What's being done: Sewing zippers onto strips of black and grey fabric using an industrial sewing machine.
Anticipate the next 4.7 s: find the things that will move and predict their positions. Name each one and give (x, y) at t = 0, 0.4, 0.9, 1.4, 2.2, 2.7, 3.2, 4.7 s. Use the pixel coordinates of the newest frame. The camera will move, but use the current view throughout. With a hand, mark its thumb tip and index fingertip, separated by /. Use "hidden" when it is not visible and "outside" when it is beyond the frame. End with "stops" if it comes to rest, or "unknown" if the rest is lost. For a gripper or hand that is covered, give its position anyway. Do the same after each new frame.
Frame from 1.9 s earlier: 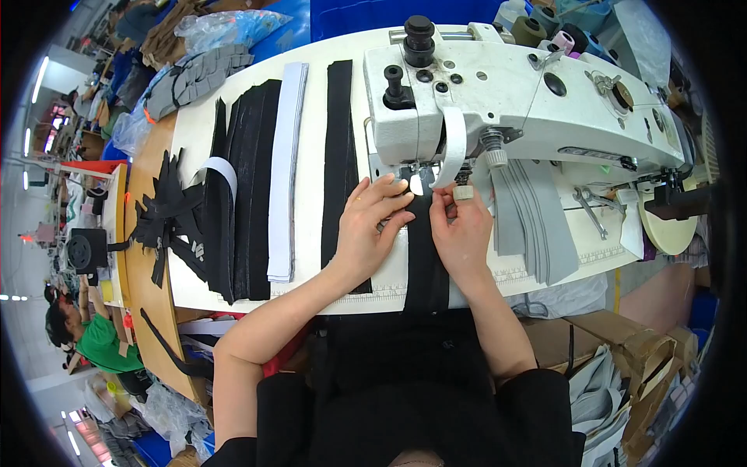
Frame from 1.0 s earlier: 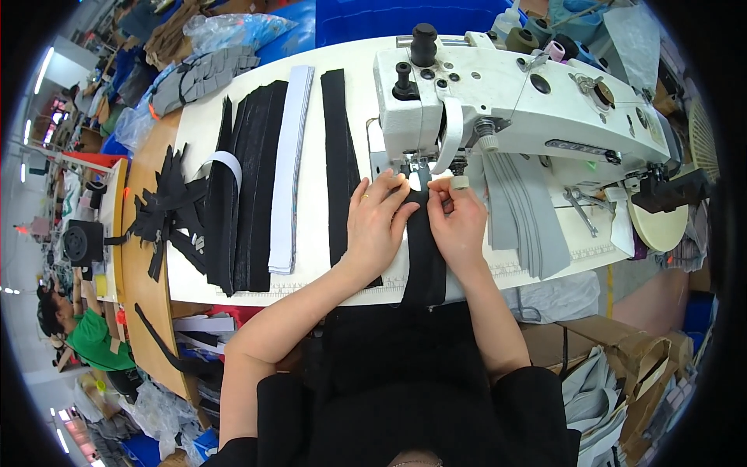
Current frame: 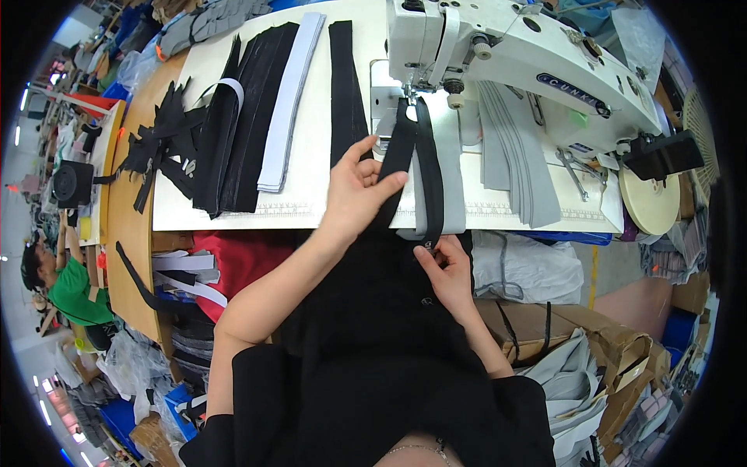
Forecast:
black and grey fabric strip with zipper: (430, 189) (423, 189) (422, 194) (424, 211) (424, 225) (422, 223) (420, 230) (422, 204)
left hand: (406, 173)/(380, 139) (370, 193)/(382, 197) (412, 255)/(411, 245) (421, 285)/(415, 287) (422, 310)/(416, 308) (413, 290)/(411, 263) (391, 237)/(413, 210) (400, 147)/(408, 136)
right hand: (417, 250)/(429, 254) (412, 265)/(419, 269) (410, 263)/(420, 270) (411, 316)/(419, 318) (424, 336)/(433, 329) (422, 344)/(415, 335) (408, 341)/(405, 333) (406, 336)/(400, 329)

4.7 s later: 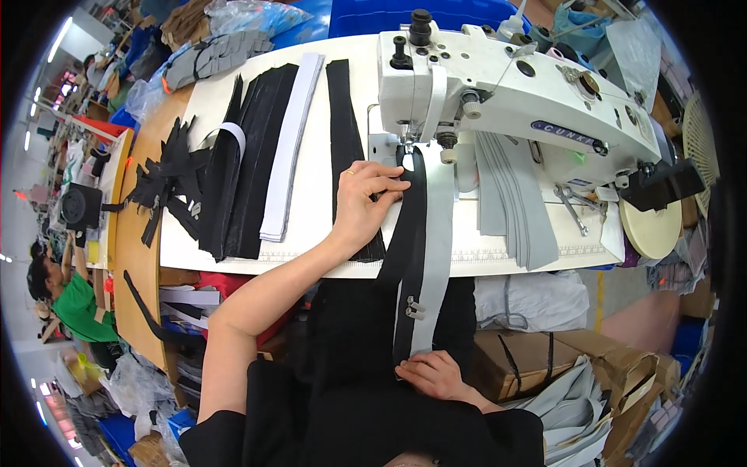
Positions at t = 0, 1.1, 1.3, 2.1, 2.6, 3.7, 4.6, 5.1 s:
black and grey fabric strip with zipper: (420, 251) (419, 226) (419, 216) (423, 219) (417, 215) (420, 208) (420, 181) (422, 171)
right hand: (405, 375)/(399, 369) (407, 342)/(401, 332) (406, 330)/(401, 320) (402, 325)/(399, 315) (410, 329)/(407, 319) (414, 326)/(410, 314) (412, 281)/(411, 269) (413, 264)/(412, 247)

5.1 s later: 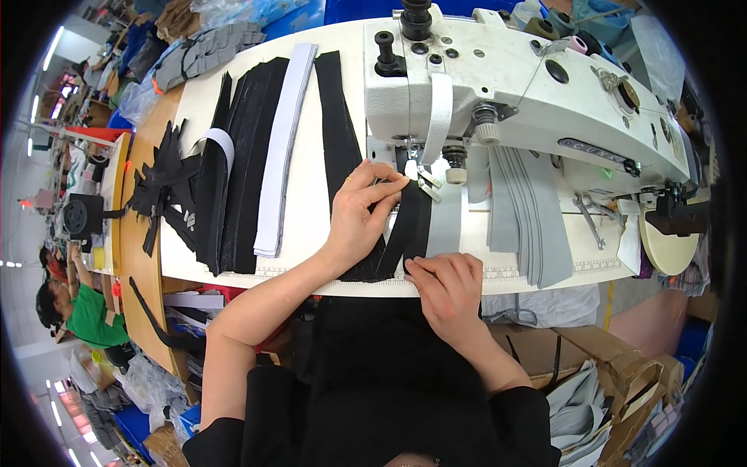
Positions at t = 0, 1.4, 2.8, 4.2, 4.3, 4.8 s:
black and grey fabric strip with zipper: (427, 177) (421, 174) (329, 93) (367, 246) (367, 246) (376, 252)
left hand: (396, 195)/(404, 182) (405, 199)/(410, 185) (323, 106)/(328, 117) (330, 218)/(337, 214) (329, 217)/(338, 214) (327, 196)/(330, 194)
right hand: (416, 279)/(414, 263) (430, 227)/(429, 212) (435, 232)/(442, 227) (407, 358)/(428, 348) (407, 359)/(428, 348) (423, 362)/(443, 352)

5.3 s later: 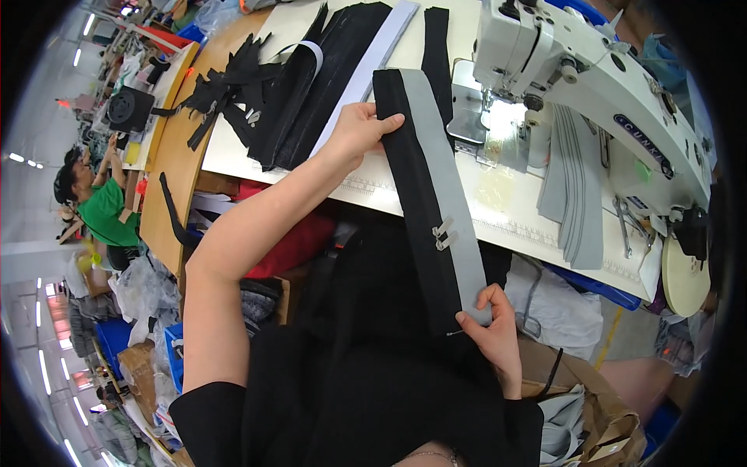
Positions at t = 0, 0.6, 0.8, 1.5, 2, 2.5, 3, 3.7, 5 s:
black and grey fabric strip with zipper: (435, 194) (433, 184) (432, 183) (412, 85) (443, 35) (443, 35) (443, 35) (444, 6) hidden
left hand: (401, 117)/(401, 120) (399, 119)/(395, 119) (399, 122)/(395, 117) (434, 20)/(417, 19) (428, 212)/(446, 215) (421, 283)/(430, 261) (392, 283)/(409, 273) (416, 15)/(416, 9) (558, 200)/(556, 198)
right hand: (459, 315)/(481, 309) (466, 299)/(483, 266) (457, 302)/(462, 284) (471, 291)/(469, 275) (485, 285)/(500, 279) (445, 330)/(442, 325) (411, 265)/(418, 253) (487, 284)/(488, 277) (519, 267)/(528, 267)

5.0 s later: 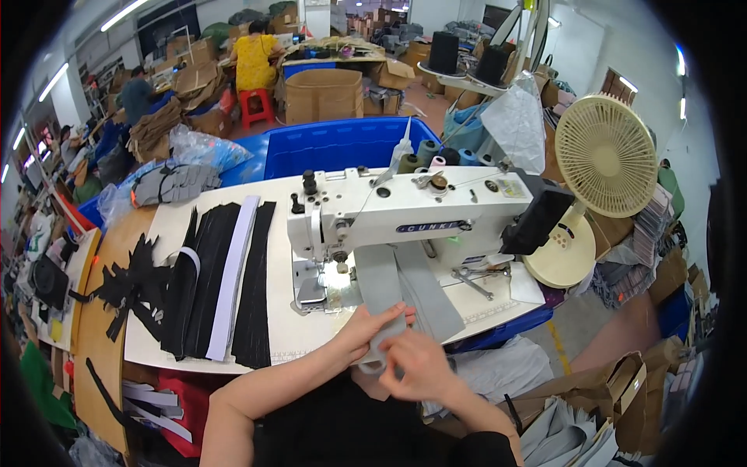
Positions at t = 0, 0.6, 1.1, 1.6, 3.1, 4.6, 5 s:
grey fabric strip: (383, 321) (369, 353) (355, 389) (334, 354) (359, 334) (342, 327) (342, 327)
black zipper with metal sliders: hidden hidden hidden hidden hidden (249, 299) (301, 345)
left hand: (399, 306)/(403, 304) (356, 327)/(354, 309) (344, 386)/(352, 388) (327, 340)/(338, 334) (281, 314)/(286, 315) (250, 305)/(248, 304) (275, 308)/(275, 291)
right hand: (390, 366)/(395, 362) (382, 344)/(389, 328) (385, 274)/(387, 254) (362, 296)/(367, 283) (345, 272)/(352, 267) (298, 352)/(305, 303) (315, 353)/(298, 355)

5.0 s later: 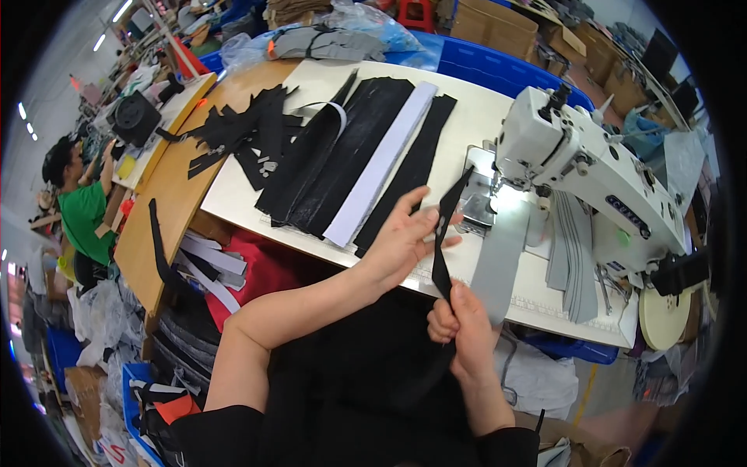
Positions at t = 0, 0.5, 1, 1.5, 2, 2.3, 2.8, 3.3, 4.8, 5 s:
grey fabric strip: (497, 269) (497, 269) (497, 269) (497, 269) (497, 269) (497, 269) (495, 252) (517, 257) (525, 292) (516, 288)
black zipper with metal sliders: (442, 266) (437, 293) (478, 338) (474, 300) (481, 300) (482, 297) (497, 277) (463, 309) (484, 294) (481, 293)
left hand: (434, 212)/(432, 192) (440, 197)/(453, 193) (462, 353)/(484, 334) (426, 195)/(419, 179) (401, 184)/(389, 175) (442, 201)/(433, 201) (478, 233)/(474, 232) (488, 266)/(483, 253) (492, 286)/(493, 284) (492, 283)/(494, 279)
right hand: (459, 283)/(434, 276) (486, 321)/(475, 309) (486, 325)/(481, 309) (469, 310)/(459, 319) (477, 306)/(462, 311) (479, 300)/(465, 306) (500, 268)/(500, 279) (488, 309)/(484, 294) (511, 280)/(526, 259) (505, 274)/(510, 269)

